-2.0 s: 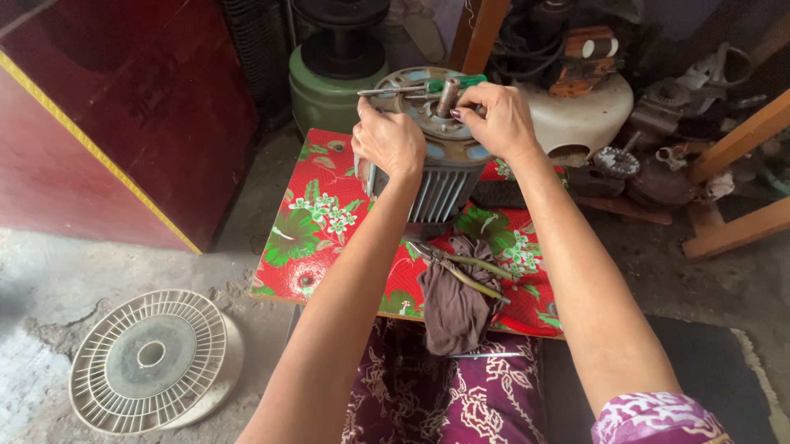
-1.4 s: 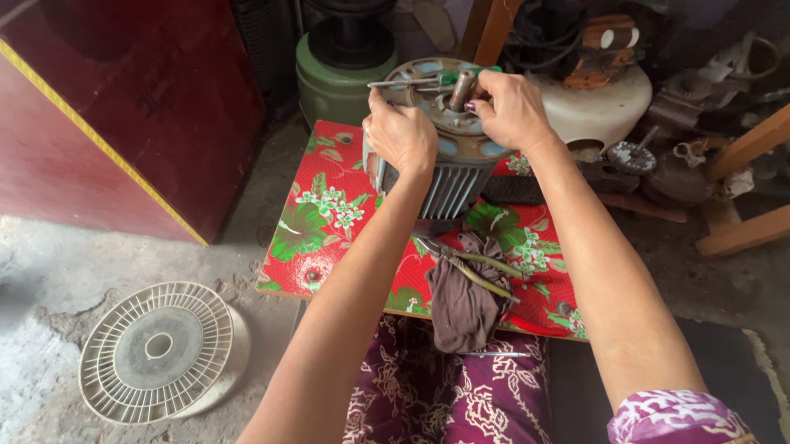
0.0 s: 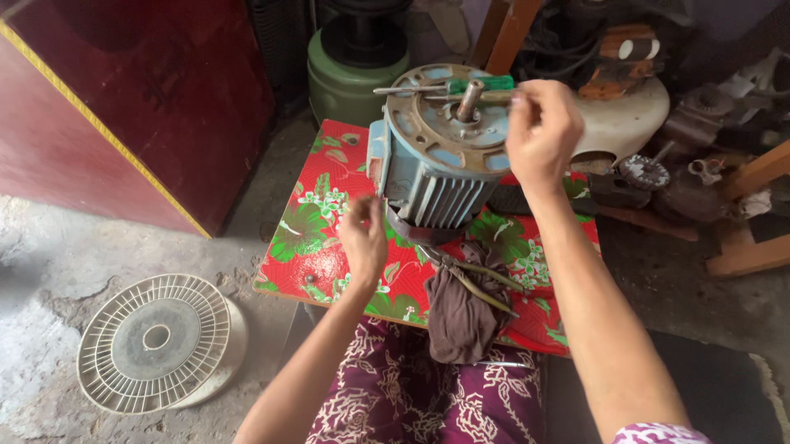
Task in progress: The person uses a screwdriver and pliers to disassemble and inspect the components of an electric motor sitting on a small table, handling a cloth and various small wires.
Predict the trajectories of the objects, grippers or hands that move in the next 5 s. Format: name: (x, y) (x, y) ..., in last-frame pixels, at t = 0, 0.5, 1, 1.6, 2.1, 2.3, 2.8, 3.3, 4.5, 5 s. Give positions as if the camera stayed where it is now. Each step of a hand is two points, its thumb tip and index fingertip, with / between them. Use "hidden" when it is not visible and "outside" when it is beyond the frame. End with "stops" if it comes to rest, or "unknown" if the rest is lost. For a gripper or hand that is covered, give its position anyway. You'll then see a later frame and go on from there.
green-handled screwdriver: (452, 85) (452, 85) (452, 85) (452, 85) (452, 85) (452, 85) (443, 86) (484, 57) (426, 290) (425, 288)
left hand: (377, 202)/(376, 197) (347, 142)/(351, 142) (383, 103)/(387, 102) (393, 129)/(379, 125) (391, 128)/(379, 123) (391, 129)/(378, 124) (391, 129)/(378, 124) (391, 129)/(380, 125) (427, 259)/(427, 248) (428, 257)/(429, 247)
right hand: (521, 88)/(520, 86) (505, 111)/(521, 103) (517, 125)/(529, 110) (507, 103)/(507, 51) (501, 92)/(508, 72) (509, 96)/(510, 78) (492, 67)/(479, 40) (535, 62)/(531, 56) (424, 310)/(426, 294) (424, 310)/(427, 295)

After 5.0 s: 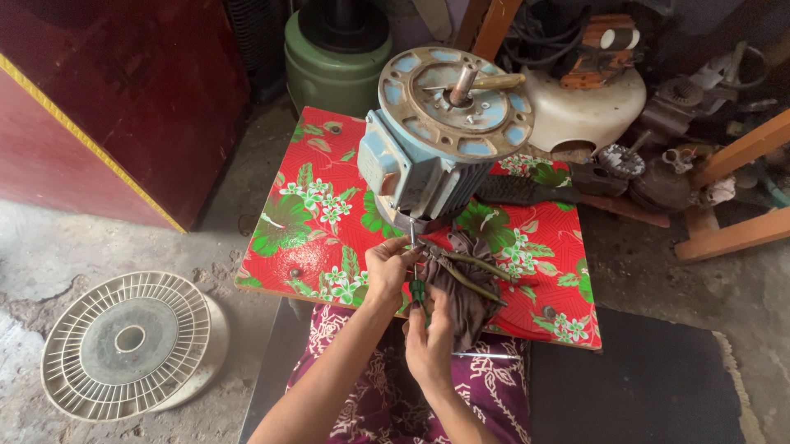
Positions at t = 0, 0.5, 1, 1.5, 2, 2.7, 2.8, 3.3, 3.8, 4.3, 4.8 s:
left hand: (417, 250)/(417, 239) (416, 249)/(416, 239) (413, 248)/(416, 239) (371, 209)/(371, 203) (400, 58)/(396, 57) (394, 63)/(396, 58) stops
right hand: (415, 304)/(418, 288) (414, 303)/(416, 287) (423, 290)/(408, 298) (412, 289)/(405, 303) (413, 279)/(399, 289) (410, 297)/(416, 308) (409, 295)/(420, 303) (400, 281)/(392, 296) (409, 270)/(391, 284) (413, 290)/(429, 289) (420, 294)/(440, 290)

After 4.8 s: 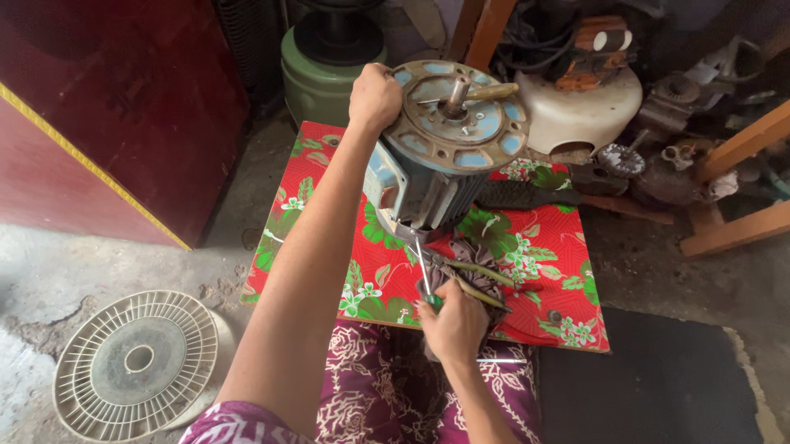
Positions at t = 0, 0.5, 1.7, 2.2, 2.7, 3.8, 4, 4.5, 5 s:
green-handled screwdriver: (431, 296) (542, 123) (530, 136) (525, 92) (543, 112) (523, 90) (502, 67) (528, 95) (527, 84)
left hand: (387, 76)/(389, 72) (384, 68)/(383, 66) (394, 78)/(405, 72) (375, 114)/(362, 101) (397, 73)/(401, 85) (360, 96)/(372, 112) (379, 128)/(382, 130) (384, 55)/(394, 76) (381, 86)/(388, 85)
right hand: (423, 303)/(442, 298) (509, 116)/(537, 129) (509, 128)/(529, 132) (497, 93)/(500, 86) (518, 109)/(530, 118) (503, 95)/(509, 94) (481, 76)/(484, 70) (506, 107)/(526, 113) (512, 94)/(513, 89)

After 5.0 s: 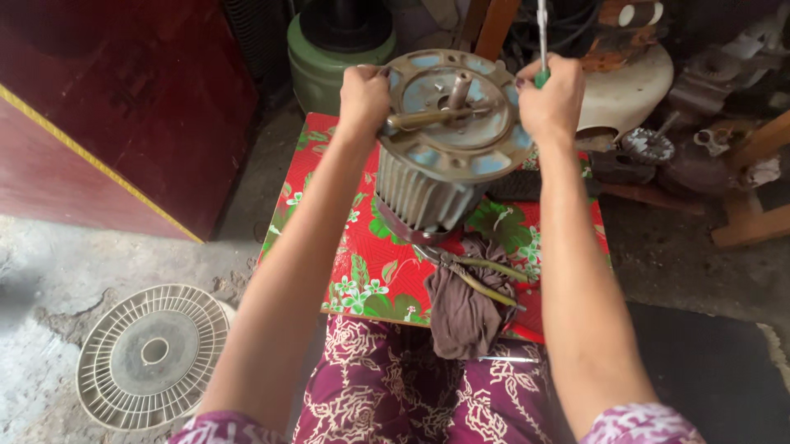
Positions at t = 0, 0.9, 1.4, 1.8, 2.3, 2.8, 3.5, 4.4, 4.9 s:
green-handled screwdriver: (543, 72) (492, 274) (483, 288) (485, 290) (486, 290) stops
left hand: (386, 78)/(393, 76) (380, 101)/(377, 98) (375, 100)/(373, 94) (378, 100)/(374, 90) (375, 99)/(372, 90) (374, 98)/(370, 89) (375, 98)/(372, 90) stops
right hand: (527, 84)/(528, 78) (497, 273)/(490, 253) (486, 303)/(484, 275) (487, 306)/(484, 279) (489, 308)/(486, 280) (488, 309)/(483, 281) (490, 315)/(488, 278) (489, 295)/(499, 299) (496, 291)/(495, 298)

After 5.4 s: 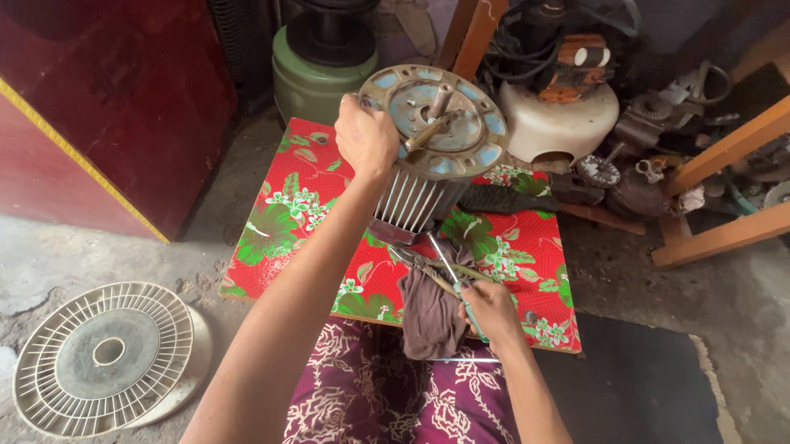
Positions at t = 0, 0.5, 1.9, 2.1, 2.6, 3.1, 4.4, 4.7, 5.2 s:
green-handled screwdriver: (458, 287) (455, 291) (458, 285) (459, 286) (512, 254) (494, 88) (451, 122) stops
left hand: (364, 105)/(362, 105) (363, 105)/(359, 100) (363, 104)/(360, 101) (366, 105)/(364, 103) (364, 104)/(361, 101) (365, 104)/(363, 102) (362, 82)/(372, 77) (361, 80)/(368, 73) (360, 78)/(365, 72)
right hand: (461, 287)/(460, 298) (454, 290)/(447, 300) (450, 290)/(469, 283) (448, 291)/(471, 281) (495, 265)/(519, 262) (480, 100)/(497, 90) (521, 144)/(518, 145) (434, 297)/(438, 258) (440, 286)/(438, 257)

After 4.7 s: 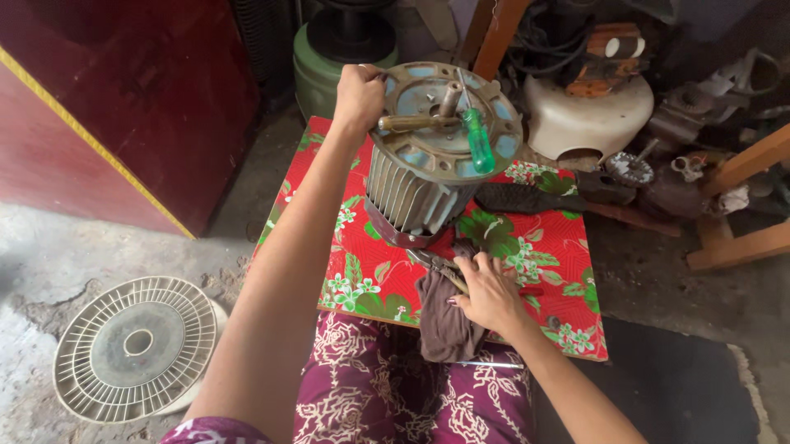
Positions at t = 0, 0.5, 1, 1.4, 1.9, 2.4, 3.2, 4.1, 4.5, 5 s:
pliers with olive handles: (449, 270) (444, 271) (452, 280) (397, 273) (386, 254) (396, 250) (366, 235) (433, 289) (451, 286) (451, 286)
brown cloth rag: (448, 312) (448, 312) (448, 312) (448, 312) (464, 294) (459, 296) (456, 304) stops
left hand: (380, 79)/(387, 72) (378, 78)/(384, 71) (379, 82)/(385, 73) (377, 82)/(383, 74) (376, 75)/(380, 69) (379, 82)/(383, 73) (379, 80)/(384, 74) (369, 92)/(367, 111) (367, 92)/(379, 114) (358, 107)/(358, 103)
right hand: (454, 300)/(459, 260) (461, 289)/(459, 259) (470, 305)/(482, 298) (418, 307)/(433, 294) (398, 286)/(415, 261) (408, 277)/(424, 267) (361, 259)/(377, 269) (452, 315)/(469, 308) (511, 216)/(512, 215) (478, 78)/(467, 72)

